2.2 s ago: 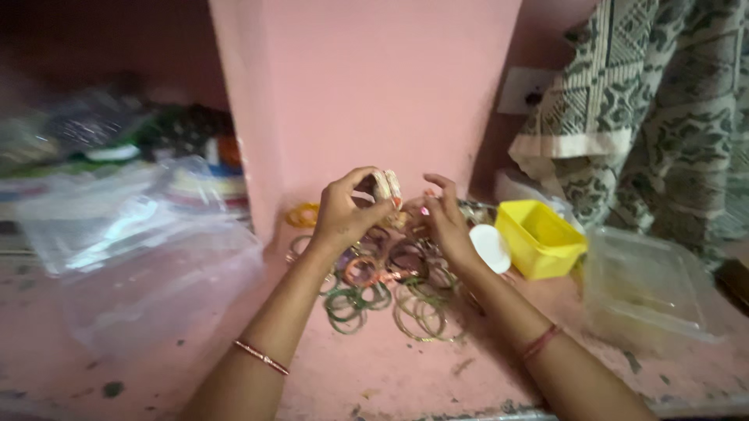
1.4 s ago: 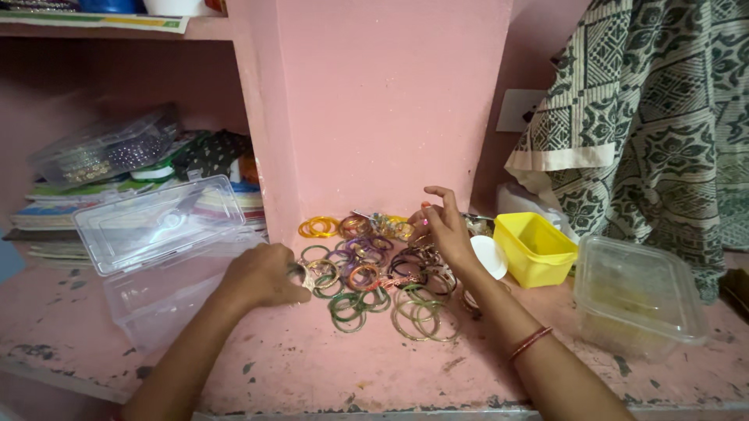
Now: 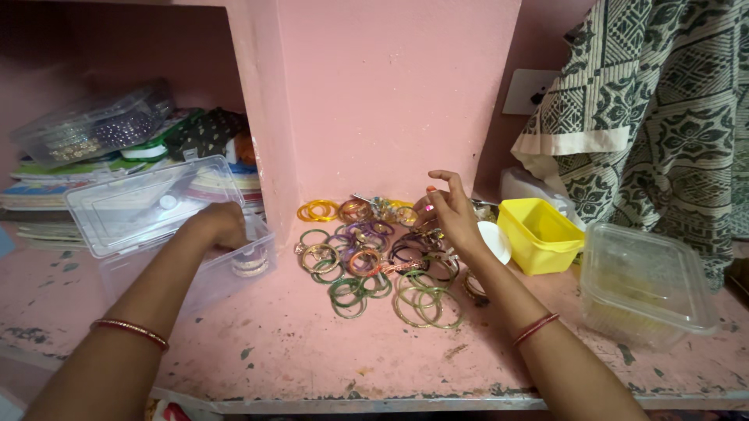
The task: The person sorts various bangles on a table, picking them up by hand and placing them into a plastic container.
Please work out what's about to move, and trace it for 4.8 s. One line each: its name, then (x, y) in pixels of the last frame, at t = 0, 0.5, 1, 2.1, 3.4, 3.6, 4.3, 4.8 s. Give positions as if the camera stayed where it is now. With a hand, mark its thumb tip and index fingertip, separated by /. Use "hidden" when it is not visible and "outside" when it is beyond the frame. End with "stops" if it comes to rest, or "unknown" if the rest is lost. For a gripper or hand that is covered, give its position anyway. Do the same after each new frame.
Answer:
cream and gold bangle stack: (249, 261) (257, 257) (244, 246) stops
gold bangles with charms: (316, 258) (316, 258) (316, 258) (328, 252) (349, 194) (349, 195) (344, 196) (323, 196)
brown and gold bangle bunch: (476, 287) (476, 287) (476, 287) (476, 287) (476, 287) (483, 282) (456, 270) (445, 268)
left hand: (247, 250)/(231, 237) (246, 249)/(239, 240) (235, 246)/(240, 219) (320, 245)/(328, 238) (358, 225)/(347, 165) (357, 227)/(351, 169) (354, 223)/(349, 171) (337, 202)/(318, 160)
right hand: (430, 190)/(430, 177) (431, 189)/(429, 177) (430, 190)/(426, 179) (437, 207)/(439, 203) (452, 258)/(462, 246) (468, 283)/(488, 257) (439, 265)/(447, 264) (425, 267)/(435, 261)

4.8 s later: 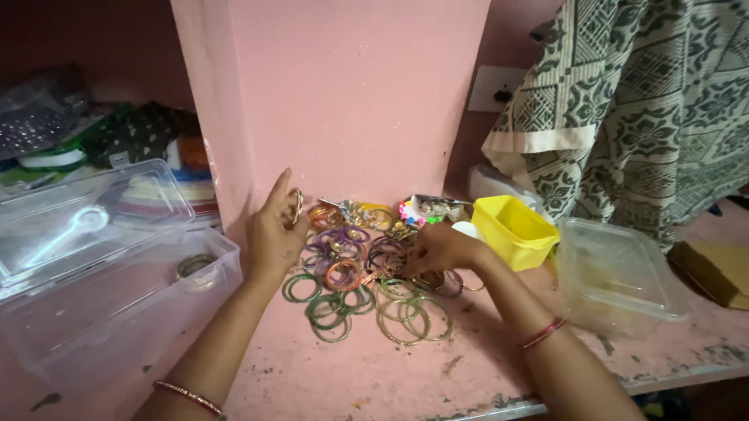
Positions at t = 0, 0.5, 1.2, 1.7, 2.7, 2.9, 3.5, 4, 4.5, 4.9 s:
gold bangles with charms: (294, 207) (304, 225) (314, 239) (314, 240) (311, 239) (312, 241) (312, 239) (303, 226) (304, 244) (296, 257)
round white lid: (466, 235) (470, 252) (487, 235) (499, 239) (520, 250) stops
yellow plastic tub: (515, 230) (515, 230) (527, 231) (524, 228) (549, 241) stops
packet with colourful bead jewellery: (431, 212) (431, 212) (431, 212) (431, 212) (424, 209) (423, 207) (451, 199) (452, 205) stops
left hand: (310, 213)/(286, 166) (311, 227)/(315, 203) (316, 232)/(323, 219) (315, 233)/(323, 219) (313, 234)/(319, 219) (312, 235)/(317, 221) (314, 234)/(319, 219) (306, 225)/(312, 213) (312, 236)/(313, 229) (342, 226)/(334, 209)
right hand: (409, 275)/(418, 268) (425, 232)/(442, 230) (483, 218)/(497, 205) (503, 218)/(517, 204) (438, 244)/(420, 229) (439, 234)/(421, 218) (472, 226)/(470, 220) (442, 239)/(444, 240) (426, 237)/(423, 233) (423, 238)/(423, 234)

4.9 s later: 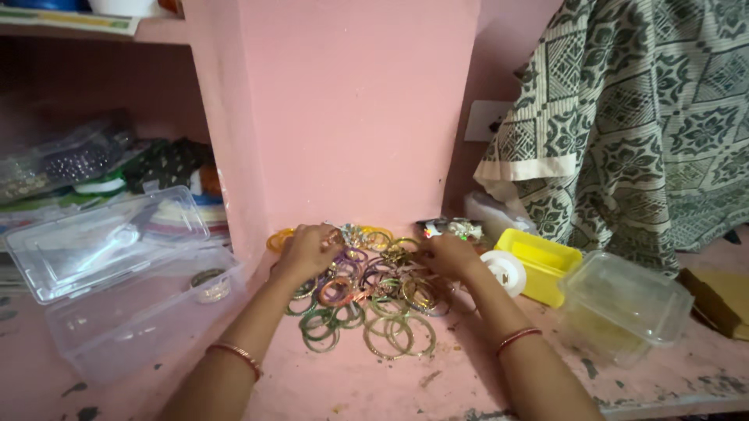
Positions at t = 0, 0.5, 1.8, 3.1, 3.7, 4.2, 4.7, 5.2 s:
gold bangles with charms: (291, 277) (279, 294) stops
yellow bangle set: (374, 237) (374, 237) (374, 237) (399, 248) (392, 264) stops
left hand: (338, 249)/(333, 233) (364, 265)/(359, 250) (360, 270)/(368, 245) (395, 260)/(390, 252) (377, 272)/(375, 269) (376, 271)/(373, 268) (373, 266)/(369, 262) (371, 264)/(373, 264)
right hand: (417, 261)/(418, 257) (415, 259)/(421, 258) (419, 261)/(422, 259) (422, 260)/(420, 255) (430, 253)/(414, 241) (426, 254)/(420, 245) (420, 239)/(422, 235) (429, 225)/(433, 223)

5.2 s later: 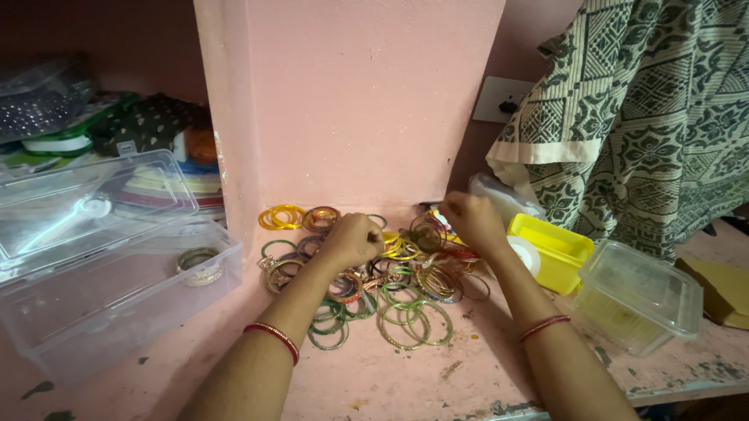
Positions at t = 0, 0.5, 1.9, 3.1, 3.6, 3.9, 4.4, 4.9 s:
yellow bangle set: (396, 244) (381, 241) (401, 219) (398, 215) (366, 200) (359, 195) (378, 207) (390, 209)
left hand: (378, 246)/(379, 245) (382, 221)/(383, 225) (406, 222)/(407, 218) (401, 226)/(397, 207) (380, 211)/(363, 193) (373, 206)/(352, 189) (392, 226)/(375, 194) (397, 232)/(384, 194)
right hand: (441, 207)/(445, 205) (457, 181)/(455, 185) (401, 252)/(389, 196) (395, 247)/(388, 192) (398, 231)/(394, 195) (400, 253)/(398, 245) (408, 213)/(406, 213) (401, 218)/(399, 219)

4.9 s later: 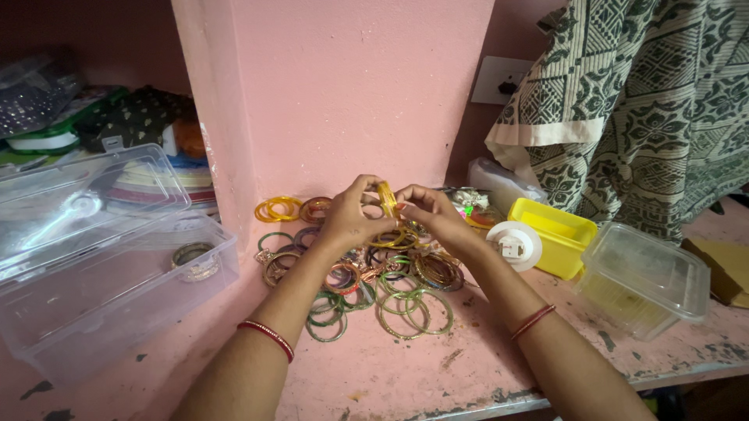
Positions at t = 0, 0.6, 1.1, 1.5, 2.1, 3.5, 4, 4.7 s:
yellow bangle set: (387, 200) (391, 200) (398, 202) (399, 205) (371, 188) (383, 194) (388, 194) (368, 184)
left hand: (395, 223)/(381, 185) (399, 226)/(389, 180) (400, 229)/(397, 177) (403, 232)/(396, 177) (384, 205)/(359, 164) (393, 215)/(374, 170) (398, 221)/(382, 169) (381, 200)/(357, 162)
right hand: (398, 209)/(396, 210) (399, 206)/(399, 196) (400, 210)/(406, 173) (403, 204)/(407, 175) (384, 251)/(386, 208) (406, 197)/(401, 182) (403, 199)/(400, 180) (379, 237)/(388, 203)

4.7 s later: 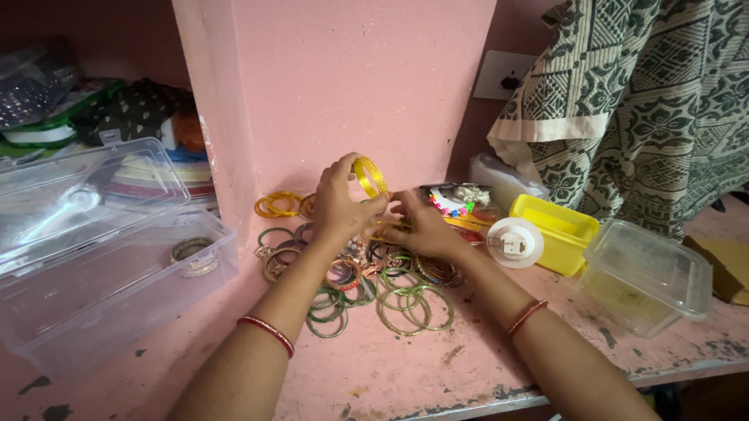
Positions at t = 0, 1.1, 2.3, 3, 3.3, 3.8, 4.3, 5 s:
yellow bangle set: (370, 179) (376, 184) (387, 189) (377, 188) (377, 188) (378, 188) (386, 193) (392, 198)
left hand: (383, 196)/(359, 157) (393, 202)/(367, 161) (396, 213)/(379, 166) (390, 210)/(369, 165) (394, 213)/(369, 166) (391, 209)/(369, 164) (392, 218)/(379, 171) (398, 223)/(385, 173)
right hand: (380, 233)/(389, 198) (408, 189)/(417, 175) (403, 195)/(399, 176) (392, 224)/(399, 196) (385, 247)/(396, 212) (392, 222)/(408, 197) (405, 197)/(402, 181) (400, 196)/(394, 179)

